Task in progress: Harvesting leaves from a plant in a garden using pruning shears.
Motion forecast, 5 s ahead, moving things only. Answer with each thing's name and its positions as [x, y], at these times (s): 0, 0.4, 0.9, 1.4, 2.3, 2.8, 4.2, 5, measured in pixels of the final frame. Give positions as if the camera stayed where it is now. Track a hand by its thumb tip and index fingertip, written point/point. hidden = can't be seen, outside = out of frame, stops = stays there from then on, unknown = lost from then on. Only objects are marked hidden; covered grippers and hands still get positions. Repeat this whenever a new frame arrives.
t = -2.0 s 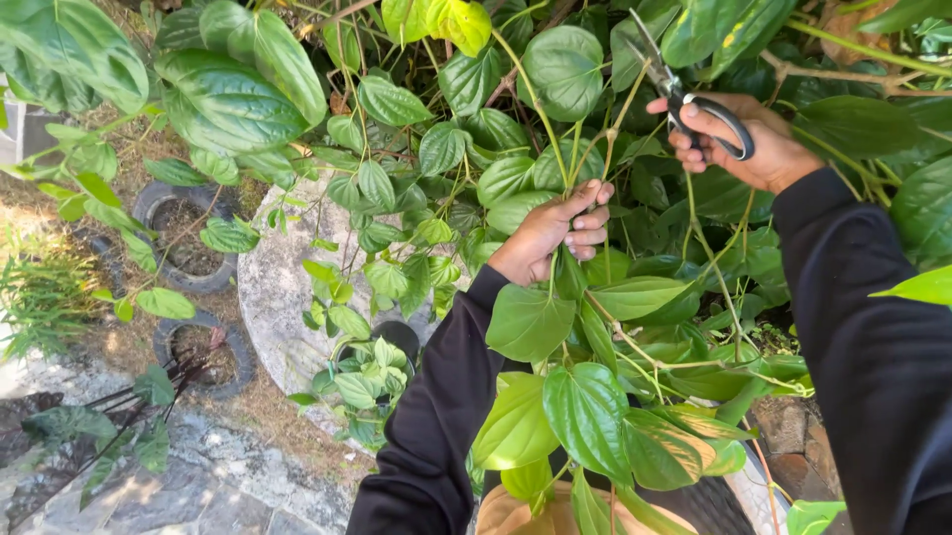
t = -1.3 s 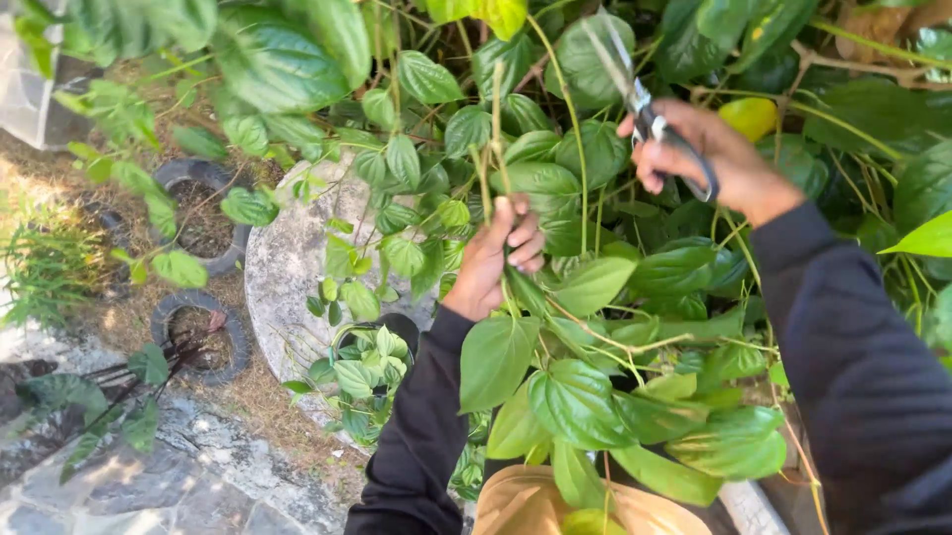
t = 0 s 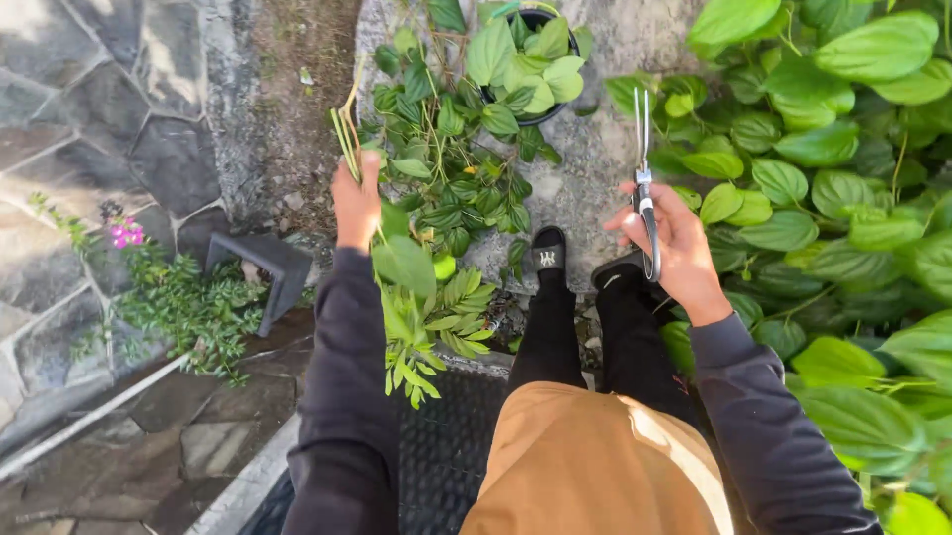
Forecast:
black-handled pruning shears: [644, 190] [877, 319] outside outside outside outside outside outside
left hand: [373, 162]/[341, 165] [667, 147]/[650, 106] outside outside outside outside outside outside
right hand: [622, 222]/[622, 191] [822, 333]/[854, 297] outside outside outside outside outside outside

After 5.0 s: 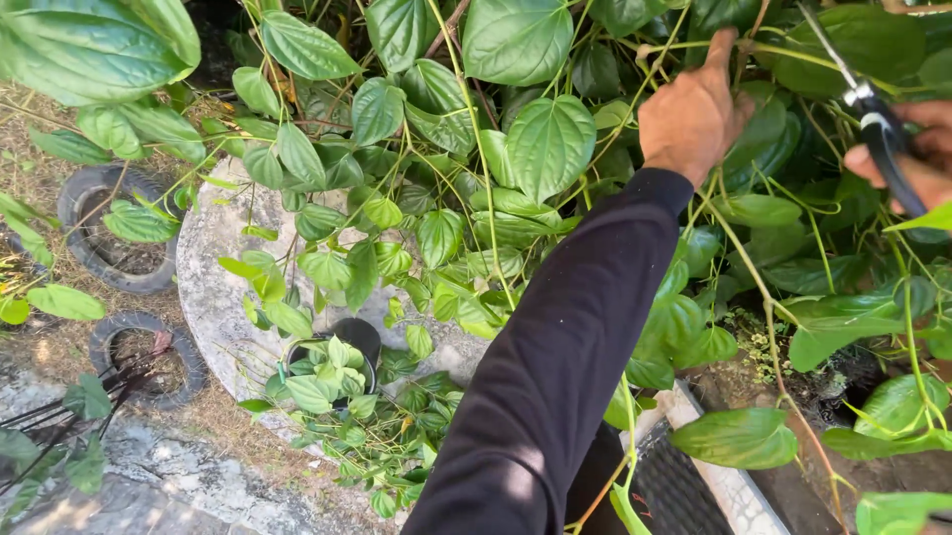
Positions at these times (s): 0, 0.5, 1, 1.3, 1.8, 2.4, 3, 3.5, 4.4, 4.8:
black-handled pruning shears: [866, 107] [844, 70] [815, 53] [807, 48] [785, 160] [779, 266] [826, 124] [825, 153] [792, 85] [735, 82]
vine with a yellow leaf: [714, 82] [694, 85] [690, 86] [664, 116] [623, 149] [648, 146] [624, 146] [637, 215] stops
left hand: [755, 100]/[722, 24] [745, 106]/[723, 32] [739, 105]/[721, 40] [688, 142]/[690, 99] [603, 209]/[621, 175] [593, 238]/[607, 207] [569, 235]/[581, 207] [648, 135]/[643, 117] [648, 64]/[644, 70] [611, 129]/[613, 142]
right hand: [855, 167]/[891, 130] [844, 114]/[883, 81] [809, 96]/[852, 61] [807, 94]/[821, 81] [767, 201]/[784, 182] [761, 291]/[777, 277] [810, 175]/[839, 148] [808, 202]/[853, 186] [759, 52]/[757, 85] [709, 105]/[716, 106]

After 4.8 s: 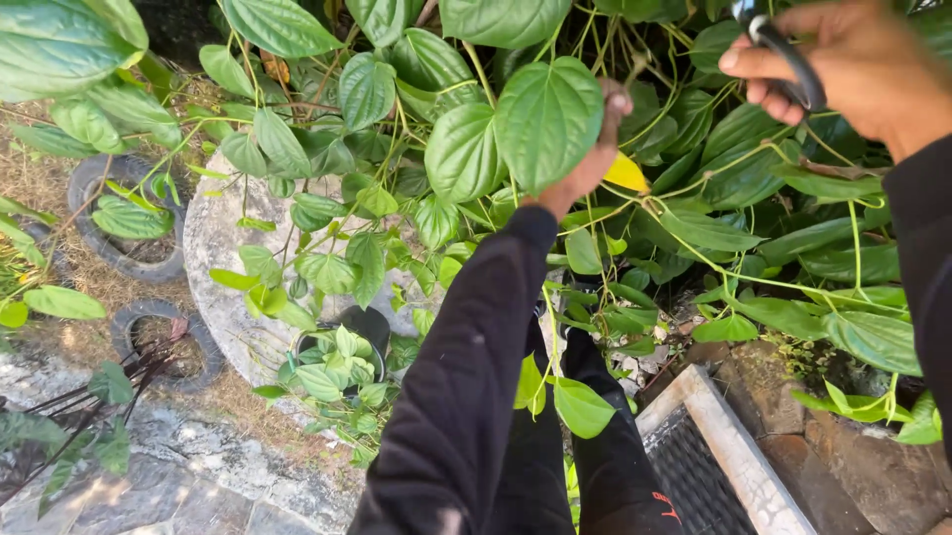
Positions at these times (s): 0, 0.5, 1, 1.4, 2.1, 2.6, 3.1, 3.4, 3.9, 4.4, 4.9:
black-handled pruning shears: [766, 37] [865, 92] outside outside outside outside [743, 3] [641, 94] [384, 339] [354, 465] [407, 472]
short vine cutting with dark leaves: hidden hidden hidden outside outside outside [578, 4] [504, 130] [365, 433] outside outside
right hand: [735, 64]/[742, 66] [843, 159]/[856, 113] [877, 20]/outside outside outside outside [706, 5]/[700, 15] [624, 129]/[609, 118] [401, 392]/[389, 348] [367, 495]/[358, 457] [420, 495]/[414, 465]

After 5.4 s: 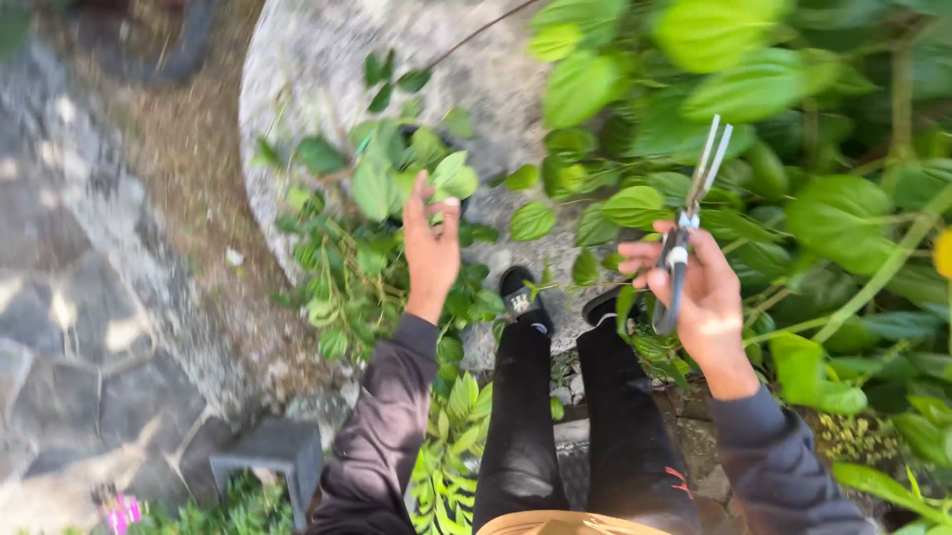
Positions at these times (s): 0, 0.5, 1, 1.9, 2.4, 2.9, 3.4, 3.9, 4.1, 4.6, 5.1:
black-handled pruning shears: [683, 235] outside outside outside outside outside outside outside outside outside outside
vine with a yellow leaf: [943, 253] [943, 253] [892, 333] outside stops
left hand: [457, 207]/[423, 179] outside [941, 321]/outside outside outside outside outside outside outside outside outside
right hand: [655, 276]/[664, 232] outside outside outside outside outside outside outside outside outside outside

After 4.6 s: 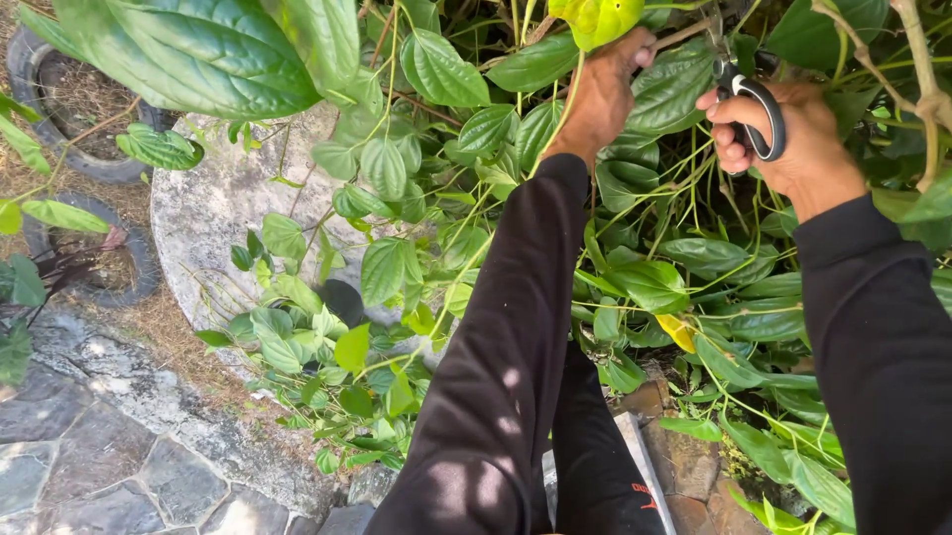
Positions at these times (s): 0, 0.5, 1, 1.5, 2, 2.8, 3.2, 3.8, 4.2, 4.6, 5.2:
black-handled pruning shears: [730, 82] [721, 83] [697, 98] [705, 84] [705, 60] [703, 65] [714, 61] [705, 134] [714, 69] [700, 88] [680, 160]
long leafy vine cutting: hidden hidden hidden hidden hidden hidden hidden [586, 67] [594, 68] [579, 99] [563, 124]
left hand: [613, 76]/[650, 47] [640, 73]/[647, 81] [582, 82]/[587, 86] [637, 35]/[640, 17] [627, 37]/[628, 25] [625, 41]/[635, 28] [623, 40]/[627, 28] [604, 44]/[613, 26] [600, 51]/[613, 33] [584, 87]/[595, 77] [558, 113]/[578, 104]
right hand: [713, 109]/[705, 106] [705, 107]/[696, 97] [674, 122]/[670, 120] [685, 98]/[680, 107] [677, 70]/[678, 77] [681, 85]/[679, 76] [693, 82]/[683, 82] [690, 145]/[683, 150] [688, 81]/[692, 93] [679, 107]/[680, 112] [662, 194]/[655, 177]

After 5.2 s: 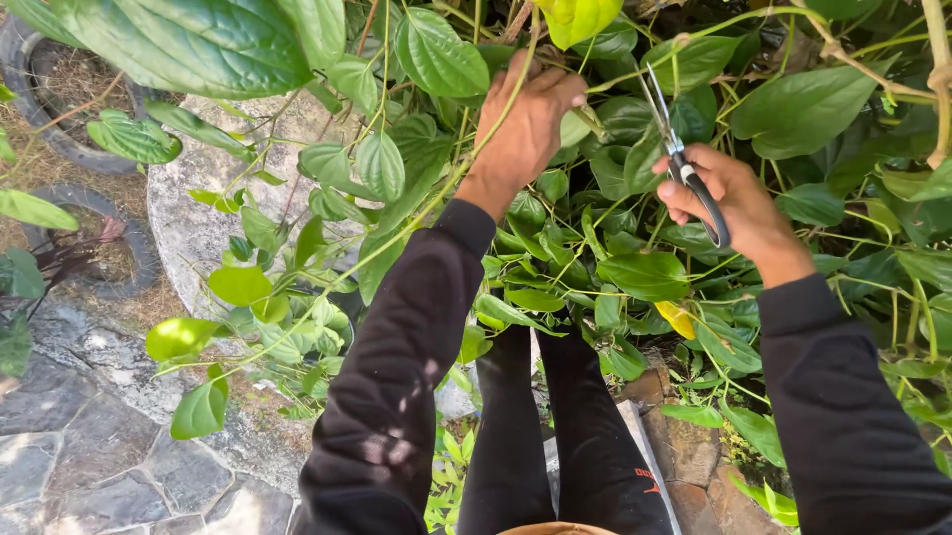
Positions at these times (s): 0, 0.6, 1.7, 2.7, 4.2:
black-handled pruning shears: [678, 159] [690, 149] [688, 228] [567, 294] outside
long leafy vine cutting: [558, 119] [550, 130] [481, 215] [455, 381] outside
left hand: [553, 108]/[573, 99] [547, 114]/[563, 104] [532, 240]/[552, 230] [534, 452]/[552, 454] outside
right hand: [659, 194]/[653, 176] [671, 175]/[664, 166] [676, 239]/[662, 235] [552, 310]/[546, 293] outside

